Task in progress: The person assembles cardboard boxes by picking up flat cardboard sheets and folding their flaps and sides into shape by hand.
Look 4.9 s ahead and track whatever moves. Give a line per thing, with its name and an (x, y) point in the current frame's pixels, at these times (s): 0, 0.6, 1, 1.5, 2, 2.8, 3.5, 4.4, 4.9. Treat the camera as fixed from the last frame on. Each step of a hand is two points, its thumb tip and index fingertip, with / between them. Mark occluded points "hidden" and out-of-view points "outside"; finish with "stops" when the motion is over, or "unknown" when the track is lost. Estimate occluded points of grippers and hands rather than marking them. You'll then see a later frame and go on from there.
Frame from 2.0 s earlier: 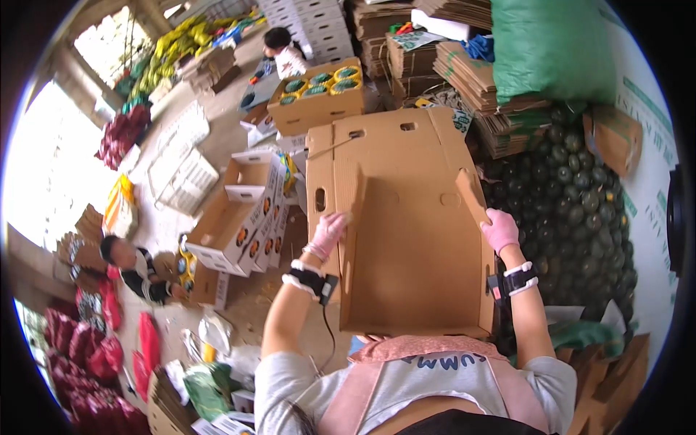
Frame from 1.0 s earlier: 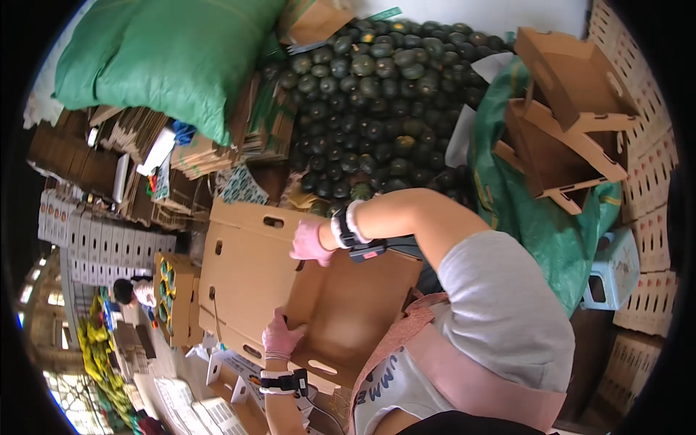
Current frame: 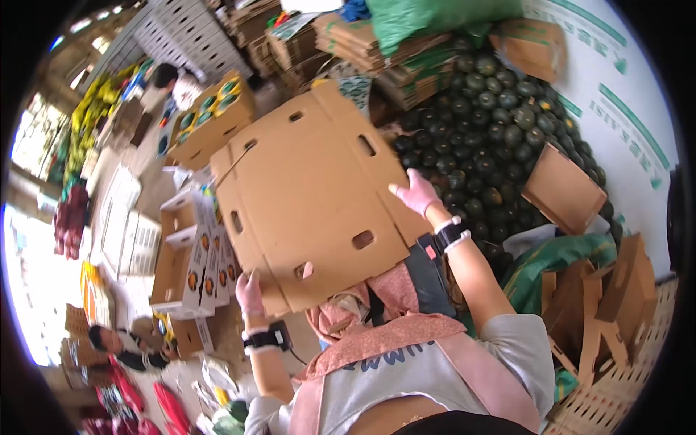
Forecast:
brown cardboard tray box: (310, 201) (319, 204) (314, 246) (323, 253) (322, 221) (345, 246) (338, 280) (349, 280) (352, 284)
left hand: (258, 269)/(257, 271) (233, 257)/(226, 245) (166, 298)/(167, 266) (247, 358)/(290, 331) (309, 294)/(298, 276) (267, 242)/(270, 231) (248, 276)/(271, 245) (301, 271)/(299, 227) (297, 269)/(288, 242)
right hand: (395, 189)/(414, 174) (416, 171)/(414, 159) (450, 158)/(447, 154) (462, 274)/(426, 259) (368, 276)/(364, 247) (399, 188)/(397, 180) (416, 182)/(391, 193) (376, 245)/(353, 204) (380, 241)/(361, 205)

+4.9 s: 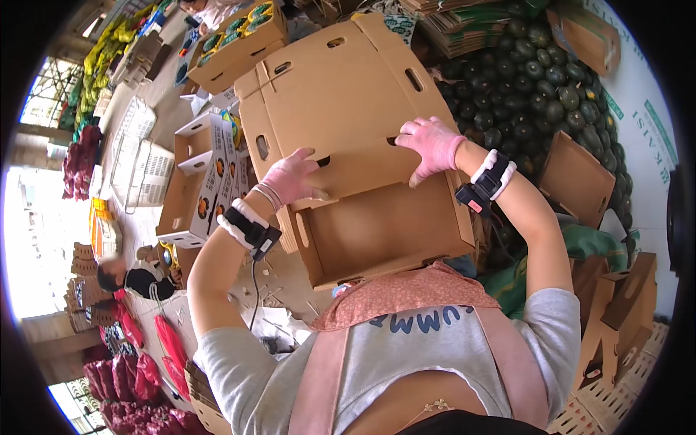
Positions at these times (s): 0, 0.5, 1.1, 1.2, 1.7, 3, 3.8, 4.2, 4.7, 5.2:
brown cardboard tray box: (381, 223) (369, 217) (563, 135) (541, 149) stops
brown cardboard tray box: (337, 109) (337, 109) (337, 109) (337, 109) (348, 135) (364, 183) (371, 153) (372, 150) (387, 168) (395, 167)
left hand: (322, 199)/(314, 169) (326, 170)/(324, 144) (292, 209)/(269, 197) (286, 200)/(265, 193) (263, 180)/(260, 180) (323, 303)/(319, 275) (331, 229)/(329, 216) (344, 248)/(348, 214) (287, 218)/(289, 193) (198, 225)/(192, 222)
right hand: (417, 181)/(401, 140) (397, 139)/(399, 137) (555, 170)/(576, 169) (515, 145)/(535, 137) (432, 125)/(451, 121) (486, 247)/(462, 239) (415, 200)/(408, 201) (412, 253)/(399, 218) (429, 265)/(422, 251) (436, 266)/(429, 257)

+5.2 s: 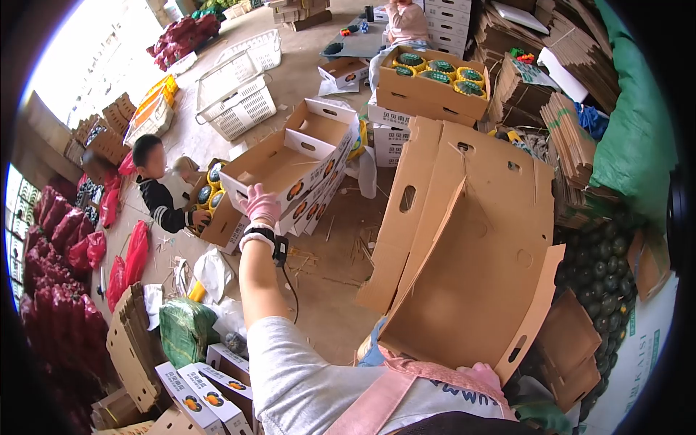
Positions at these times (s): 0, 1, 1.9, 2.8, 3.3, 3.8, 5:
brown cardboard tray box: (473, 288) (475, 288) (471, 292) (471, 292) (479, 298) (497, 269) (481, 318)
white printed pumpkin box lid: (272, 174) (281, 199) (452, 125) (443, 64) (448, 73) stops
left hand: (277, 204)/(272, 196) (191, 243)/(204, 231) (350, 209)/(357, 182) (433, 82)/(434, 87) (451, 245)/(452, 228) (453, 197)/(455, 193) (448, 257)/(456, 244)
right hand: (458, 384)/(455, 374) (462, 378)/(457, 367) (532, 200)/(522, 193) (545, 338)/(561, 325) (550, 283)/(557, 271) (573, 258)/(573, 250) (578, 285)/(552, 276)

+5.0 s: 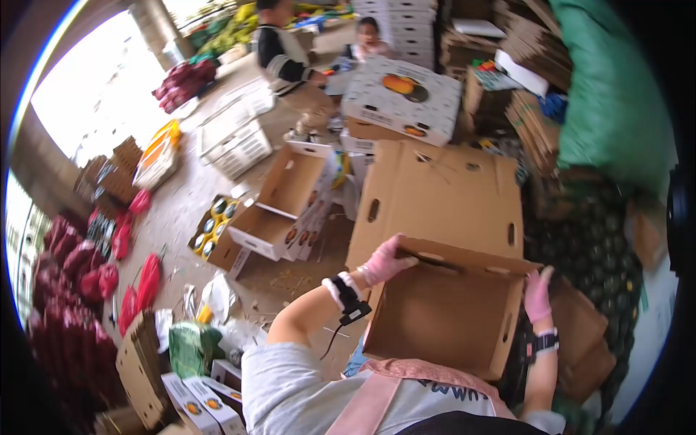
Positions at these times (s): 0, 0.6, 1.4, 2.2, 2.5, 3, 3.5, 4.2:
brown cardboard tray box: (448, 310) (440, 327) (540, 332) hidden hidden hidden hidden hidden
left hand: (406, 256)/(413, 244) (415, 291)/(434, 260) (423, 243)/(430, 215) (370, 283)/(361, 256) (369, 268)/(357, 236) (369, 255)/(358, 242) (367, 247)/(358, 239) (367, 249)/(356, 237)
right hand: (552, 267)/(525, 264) (484, 315)/(492, 278) (565, 333)/(569, 332) unknown

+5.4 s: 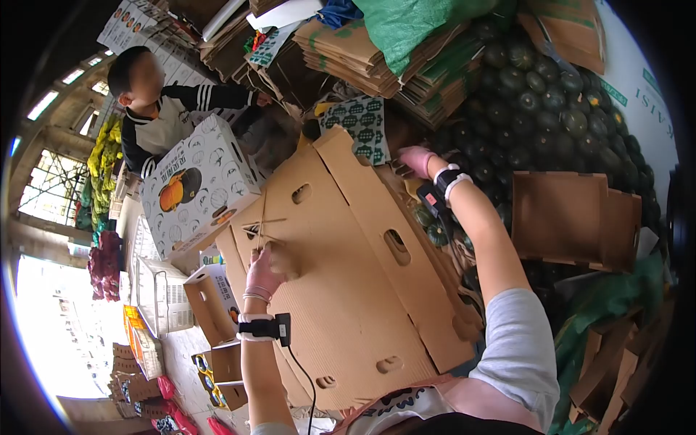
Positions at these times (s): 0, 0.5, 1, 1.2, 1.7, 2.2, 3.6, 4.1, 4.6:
flat brown cardboard sheet: (343, 277) (343, 277) (343, 277) (343, 277) (343, 277) (343, 277) (350, 265) (345, 269) (347, 271)
sheet of green stickers: (359, 125) (359, 125) (355, 120) (355, 118) (247, 77) (160, 195) (85, 196) stops
left hand: (294, 278)/(269, 246) (295, 278)/(266, 245) (298, 278)/(268, 247) (298, 277)/(269, 245) (299, 274)/(270, 243) (300, 272)/(275, 242) (304, 366)/(283, 355) (301, 356)/(294, 351) (309, 350)/(309, 346)
right hand: (395, 166)/(388, 162) (381, 168)/(362, 144) (369, 160)/(362, 155) (364, 146)/(362, 144) (284, 62)/(281, 54) (209, 187)/(192, 171) (444, 301)/(445, 257) (437, 284)/(452, 260) (443, 296)/(453, 293)

